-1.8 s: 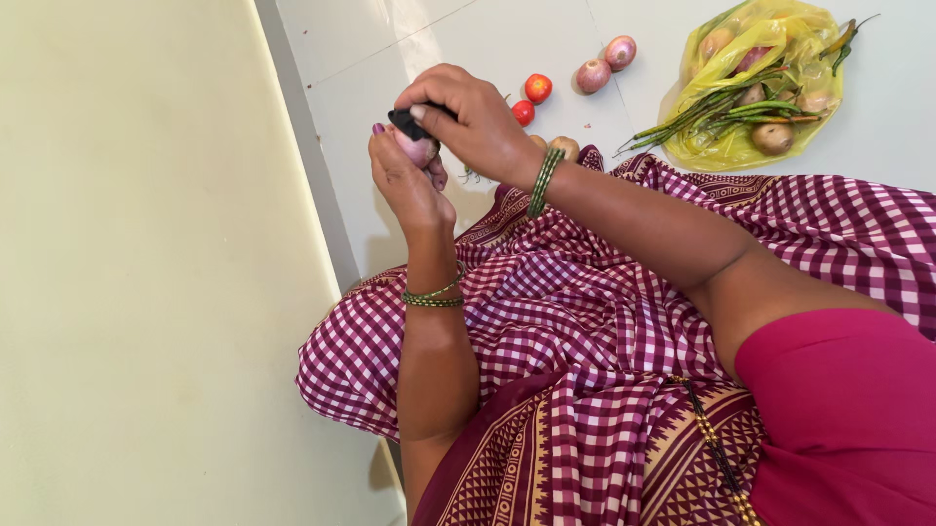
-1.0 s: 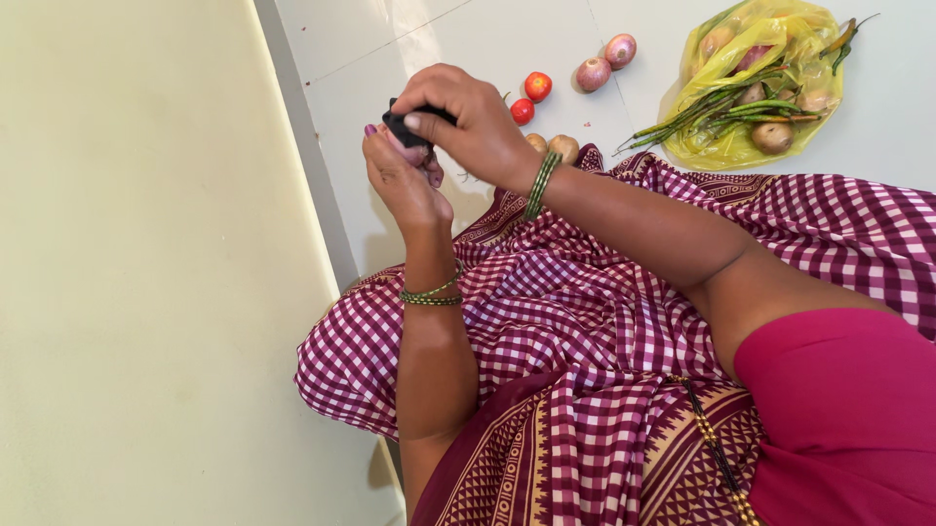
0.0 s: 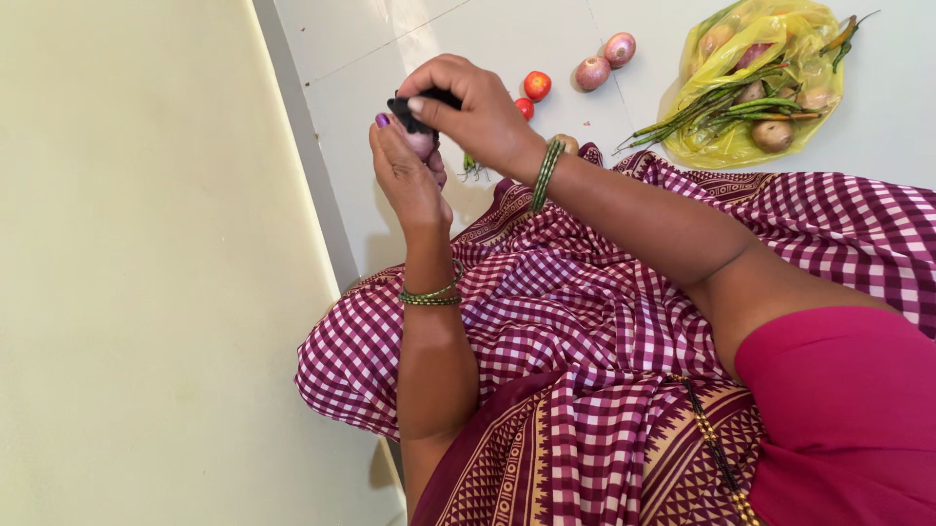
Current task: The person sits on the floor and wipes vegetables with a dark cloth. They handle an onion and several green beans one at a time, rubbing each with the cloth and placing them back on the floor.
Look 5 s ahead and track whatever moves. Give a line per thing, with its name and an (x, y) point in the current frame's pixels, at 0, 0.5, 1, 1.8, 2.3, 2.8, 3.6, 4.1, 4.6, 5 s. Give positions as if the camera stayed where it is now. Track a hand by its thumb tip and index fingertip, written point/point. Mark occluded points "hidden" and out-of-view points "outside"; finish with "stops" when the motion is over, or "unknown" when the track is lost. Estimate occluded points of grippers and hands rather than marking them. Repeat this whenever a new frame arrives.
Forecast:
pale pink onion: (417, 142) (426, 136) (436, 131) stops
black cloth: (418, 110) (407, 113) (435, 94) (434, 94) (404, 112) (432, 95) (431, 94) (404, 110) (428, 102) (404, 112)
left hand: (376, 120)/(407, 130) (382, 120)/(391, 113) (408, 120)/(410, 102) (413, 124)/(407, 103) (386, 126)/(386, 110) (414, 125)/(405, 104) (414, 125)/(404, 101) (397, 128)/(389, 107) (421, 126)/(408, 106) (395, 130)/(390, 115)
right hand: (417, 107)/(408, 96) (416, 121)/(409, 105) (434, 87)/(422, 83) (431, 91)/(421, 85) (419, 138)/(405, 117) (430, 93)/(421, 85) (428, 90)/(419, 83) (419, 132)/(408, 117) (432, 94)/(422, 87) (421, 135)/(407, 121)

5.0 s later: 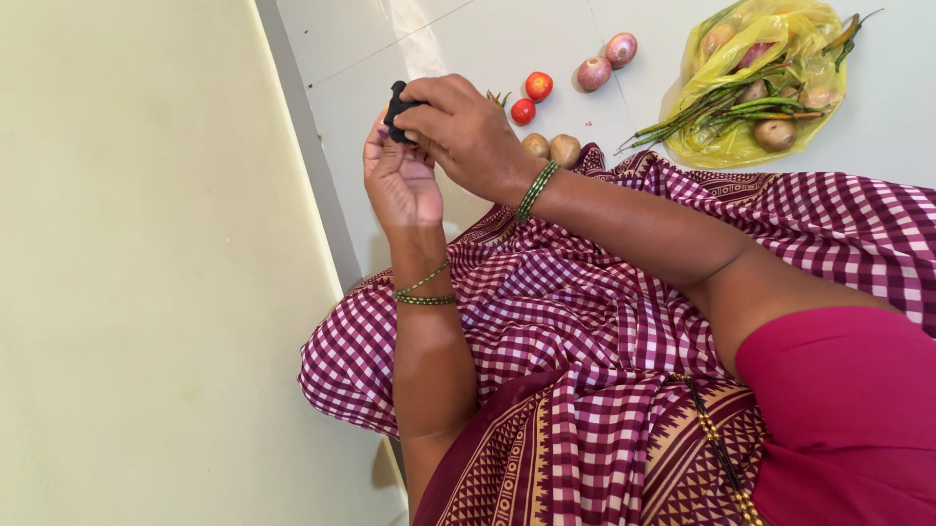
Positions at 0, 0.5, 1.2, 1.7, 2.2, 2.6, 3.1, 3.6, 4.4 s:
pale pink onion: (427, 129) (426, 126) (425, 129) (396, 127) (430, 124) (411, 127) (417, 123) hidden hidden
black cloth: (399, 111) (427, 95) (425, 97) (401, 106) (425, 89) (408, 105) (416, 94) (435, 103) (410, 112)
left hand: (391, 130)/(386, 115) (411, 128)/(401, 107) (410, 129)/(402, 104) (398, 123)/(385, 99) (417, 127)/(404, 99) (409, 122)/(400, 95) (401, 126)/(391, 95) (437, 127)/(424, 102) (412, 136)/(419, 111)
right hand: (417, 134)/(403, 120) (426, 89)/(417, 80) (425, 89)/(417, 84) (412, 117)/(407, 99) (426, 81)/(417, 75) (419, 100)/(408, 86) (426, 89)/(413, 74) (416, 102)/(413, 93) (412, 139)/(404, 125)

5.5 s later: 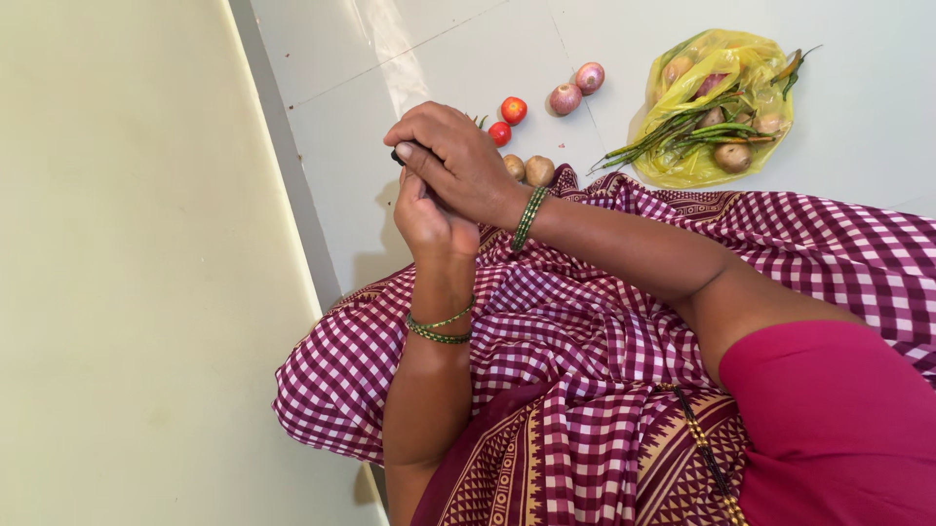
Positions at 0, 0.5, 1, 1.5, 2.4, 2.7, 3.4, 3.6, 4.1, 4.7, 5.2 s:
pale pink onion: hidden hidden (578, 175) (563, 170) (540, 163) (574, 172) (577, 173) (550, 165) (581, 177) (552, 165) (525, 158)
black cloth: (398, 155) (439, 137) (580, 136) (568, 148) (560, 135) (588, 138) (586, 139) (566, 135) (585, 141) (566, 139) (546, 134)
left hand: (405, 156)/(426, 129) (441, 143)/(463, 116) (550, 139)/(583, 144) (530, 133)/(567, 151) (505, 125)/(552, 132) (544, 129)/(582, 148) (547, 127)/(581, 149) (518, 118)/(558, 137) (549, 127)/(587, 147) (520, 121)/(562, 140) (496, 119)/(538, 128)
right hand: (400, 148)/(394, 141) (441, 145)/(428, 125) (627, 179)/(566, 128) (582, 187)/(565, 143) (568, 170)/(570, 117) (590, 140)/(582, 106) (586, 138)/(576, 116) (576, 156)/(573, 114) (587, 141)/(574, 118) (574, 145)/(566, 109) (570, 167)/(565, 114)

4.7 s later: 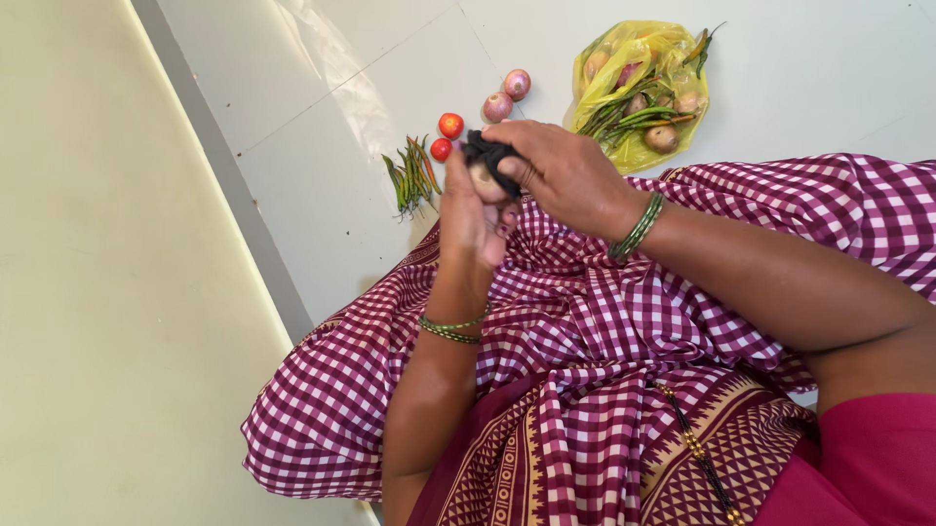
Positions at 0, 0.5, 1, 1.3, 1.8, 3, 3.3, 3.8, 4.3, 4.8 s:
pale pink onion: (488, 181) (463, 178) (496, 181) (473, 175) hidden hidden (518, 163) (509, 165) (509, 157) (508, 148)
black cloth: (491, 156) (470, 155) (500, 157) (489, 168) (483, 176) (495, 139) (516, 129) (500, 145) (485, 152) (509, 156)
left hand: (450, 145)/(494, 157) (428, 146)/(470, 148) (464, 146)/(497, 158) (447, 143)/(478, 150) (455, 148)/(482, 148) (486, 155)/(489, 132) (507, 160)/(510, 139) (507, 161)/(505, 148) (472, 153)/(469, 135) (500, 156)/(500, 130)
right hand: (500, 161)/(486, 129) (499, 181)/(482, 135) (509, 159)/(496, 131) (496, 174)/(488, 136) (496, 191)/(487, 150) (503, 173)/(496, 128) (519, 142)/(510, 111) (507, 160)/(489, 117) (516, 171)/(493, 147) (524, 158)/(502, 127)

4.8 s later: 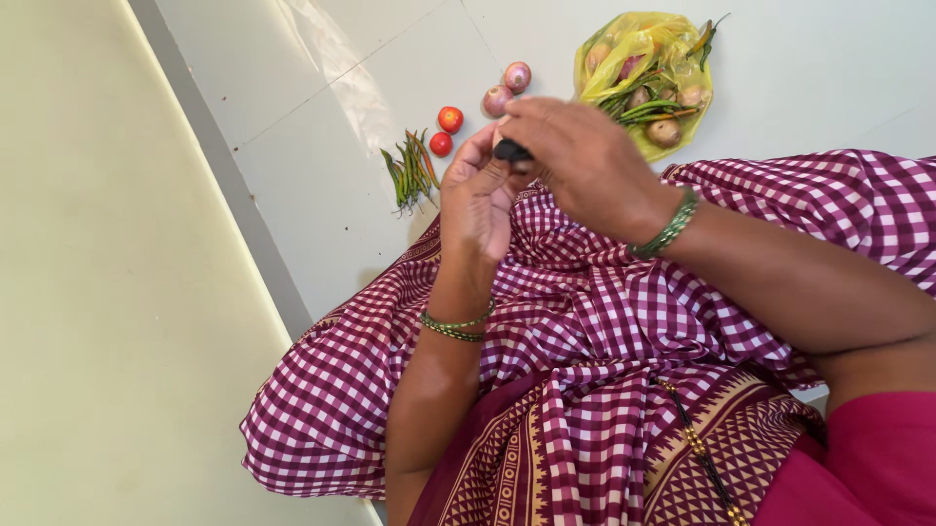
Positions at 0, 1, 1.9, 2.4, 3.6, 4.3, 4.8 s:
pale pink onion: (510, 143) hidden (522, 161) (520, 158) (528, 161) (516, 134) (515, 154)
black cloth: (510, 150) (492, 150) (515, 138) (513, 134) (508, 142) (535, 98) (515, 127)
left hand: (503, 151)/(502, 125) (502, 156)/(500, 140) (519, 153)/(516, 135) (512, 156)/(506, 129) (529, 165)/(517, 127) stops
right hand: (526, 152)/(503, 121) (527, 156)/(490, 122) (535, 136)/(515, 111) (529, 133)/(515, 103) (535, 139)/(516, 113) (543, 105)/(535, 79) (532, 132)/(517, 102)

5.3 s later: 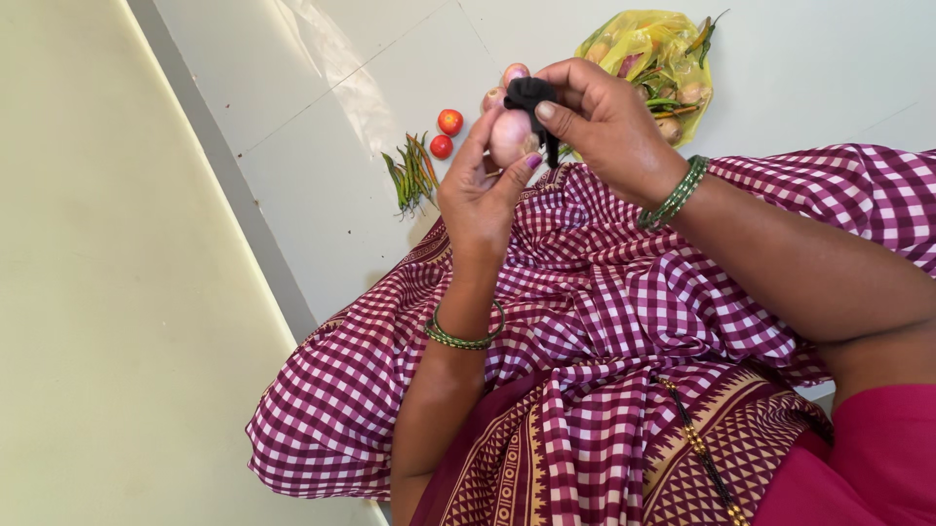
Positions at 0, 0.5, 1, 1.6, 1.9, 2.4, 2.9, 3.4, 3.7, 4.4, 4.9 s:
black cloth: (532, 101) (520, 122) (529, 101) (526, 107) (530, 95) (501, 154) (529, 98) (499, 154) (525, 109) (501, 150) (531, 93)
left hand: (533, 153)/(499, 106) (537, 163)/(512, 121) (533, 154)/(500, 112) (538, 161)/(510, 120) (537, 158)/(500, 114) (539, 168)/(522, 137) (536, 160)/(500, 118) (533, 168)/(510, 131) (539, 165)/(506, 126) (540, 163)/(516, 128) (537, 156)/(495, 118)
right hand: (538, 109)/(531, 85) (531, 131)/(519, 98) (537, 109)/(527, 84) (539, 115)/(529, 86) (540, 104)/(523, 90) (528, 152)/(509, 126) (538, 107)/(522, 94) (523, 158)/(509, 127) (531, 116)/(520, 88) (521, 157)/(511, 124) (542, 102)/(524, 97)

